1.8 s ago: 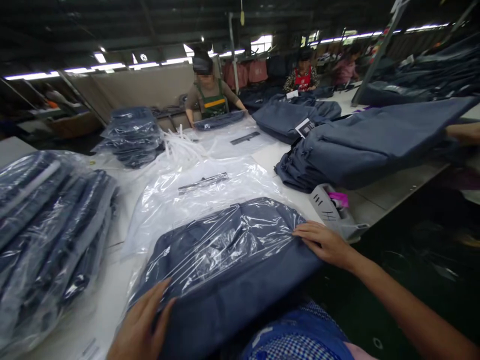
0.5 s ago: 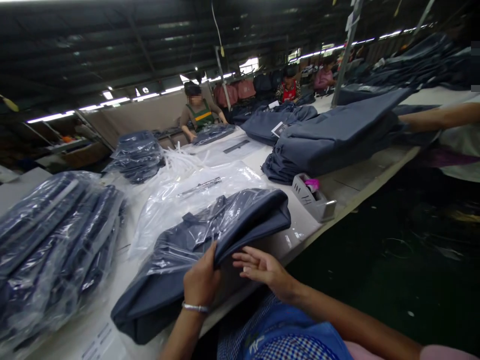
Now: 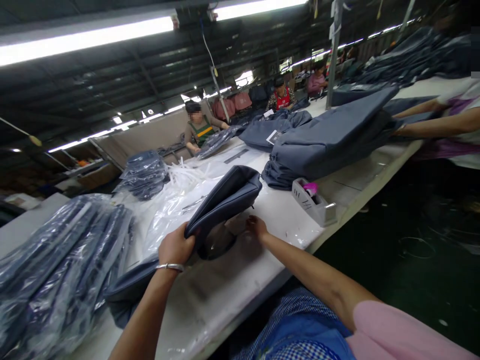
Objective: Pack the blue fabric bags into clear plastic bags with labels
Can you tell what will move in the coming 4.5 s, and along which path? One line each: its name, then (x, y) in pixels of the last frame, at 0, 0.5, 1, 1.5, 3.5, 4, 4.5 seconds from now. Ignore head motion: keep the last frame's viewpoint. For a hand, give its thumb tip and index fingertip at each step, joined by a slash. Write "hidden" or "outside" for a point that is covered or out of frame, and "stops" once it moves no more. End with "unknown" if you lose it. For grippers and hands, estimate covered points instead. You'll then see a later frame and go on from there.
blue fabric bag: (191, 240) (189, 239) (197, 255) (200, 253) (204, 243) (206, 242) (208, 241)
clear plastic bag: (187, 230) (185, 229) (190, 243) (193, 242) (204, 248) (211, 247) (211, 245)
left hand: (197, 228)/(194, 227) (193, 228)/(190, 225) (198, 268)/(198, 243) (199, 282)/(201, 252) (261, 259)/(259, 234) (319, 233)/(319, 233) (294, 258)/(291, 229)
right hand: (247, 217)/(248, 216) (244, 204)/(244, 206) (270, 236)/(270, 229) (274, 205)/(273, 205) unknown

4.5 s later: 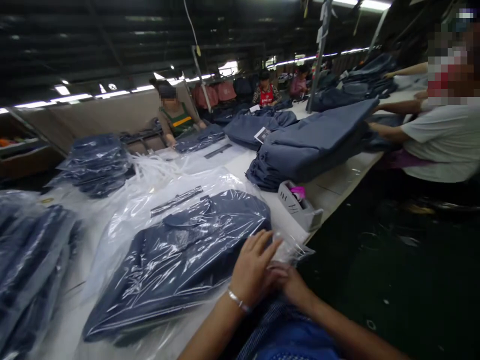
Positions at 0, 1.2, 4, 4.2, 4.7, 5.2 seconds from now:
blue fabric bag: (184, 260) (191, 253) (211, 240) (211, 240) (211, 240) (198, 252)
clear plastic bag: (187, 265) (196, 268) (217, 257) (217, 257) (217, 257) (207, 272)
white foam tube: hidden hidden hidden hidden (204, 274) (335, 235)
left hand: (286, 275)/(284, 241) (234, 269)/(246, 250) unknown

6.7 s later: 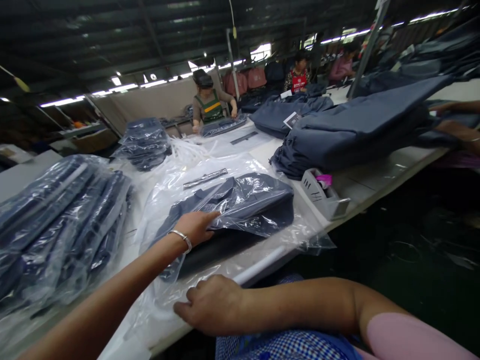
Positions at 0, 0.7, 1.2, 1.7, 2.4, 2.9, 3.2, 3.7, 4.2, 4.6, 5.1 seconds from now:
blue fabric bag: (225, 215) (222, 213) (218, 217) (216, 220) stops
clear plastic bag: (229, 228) (227, 230) (222, 229) (220, 233) (229, 231) (232, 231) (228, 231) (225, 235) (221, 234) (219, 233) (223, 236)
white foam tube: (225, 287) (220, 244) (223, 243) hidden hidden hidden hidden hidden hidden hidden hidden
left hand: (212, 232)/(219, 214) (214, 232)/(219, 214) (212, 244)/(217, 226) (217, 255)/(227, 237) (216, 267)/(227, 245) (183, 301)/(197, 279) (181, 259)/(176, 238) (190, 271)/(189, 249) (177, 267)/(189, 250) (178, 270)/(192, 253) (180, 268)/(192, 252)
right hand: (186, 321)/(184, 313) (227, 243)/(224, 239) (233, 237)/(232, 240) unknown

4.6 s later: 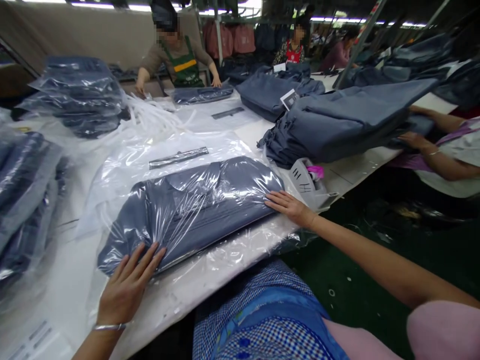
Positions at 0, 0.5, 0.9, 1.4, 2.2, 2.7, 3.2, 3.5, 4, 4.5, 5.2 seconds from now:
clear plastic bag: (199, 228) (205, 231) (216, 231) (226, 225) (231, 222) (231, 222) (231, 222) (231, 222) (227, 225) (217, 229) (205, 234)
white sheet of label stickers: (31, 345) (31, 345) (31, 345) (31, 345) outside outside outside outside stops
left hand: (144, 273)/(163, 252) (147, 270)/(163, 251) (145, 270)/(165, 251) (149, 270)/(167, 251) (124, 322)/(50, 347) (90, 354)/(65, 351) outside (159, 329)/(159, 309) (152, 325)/(161, 318) (143, 303)/(157, 275) (183, 260)/(199, 242)
right hand: (283, 206)/(266, 202) (263, 259)/(252, 249) (291, 261)/(279, 263) (205, 263)/(180, 249) (206, 255)/(184, 245) (206, 251)/(184, 242) (206, 251)/(184, 242) (205, 248)/(183, 239) (204, 246)/(180, 238) (200, 247)/(179, 240) (227, 290)/(213, 265)

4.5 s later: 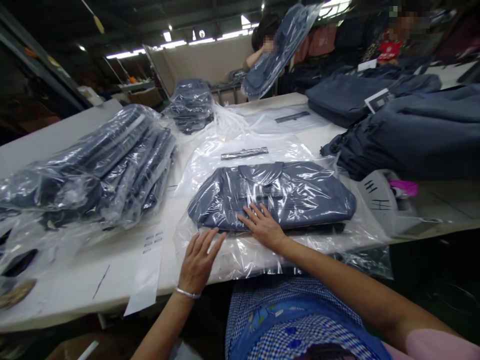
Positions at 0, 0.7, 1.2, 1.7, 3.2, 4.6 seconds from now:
clear plastic bag: (274, 216) (263, 216) (263, 219) (263, 213) (279, 202) (281, 197)
left hand: (211, 250)/(223, 235) (238, 233)/(254, 223) (243, 237)/(252, 223) (241, 235)/(252, 226) (210, 208)/(207, 215) (201, 205)/(196, 210)
right hand: (252, 229)/(239, 217) (273, 271)/(265, 245) (310, 274)/(303, 272) (301, 222)/(295, 221) (288, 210)/(293, 212) (285, 207)/(297, 212)

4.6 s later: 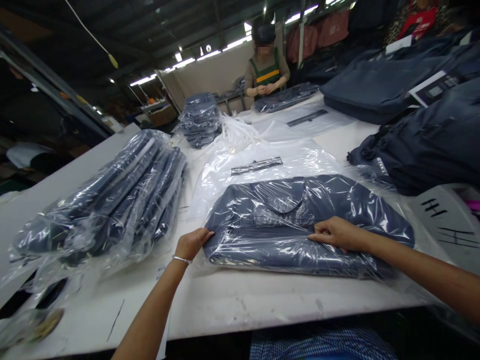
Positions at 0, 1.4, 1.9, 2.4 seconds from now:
clear plastic bag: (304, 226) (276, 234) (274, 233) (261, 227)
left hand: (212, 232)/(207, 237) (246, 252)/(245, 233) unknown
right hand: (309, 238)/(326, 242) (456, 279)/(437, 270) outside/(455, 236) (393, 222)/(393, 227)

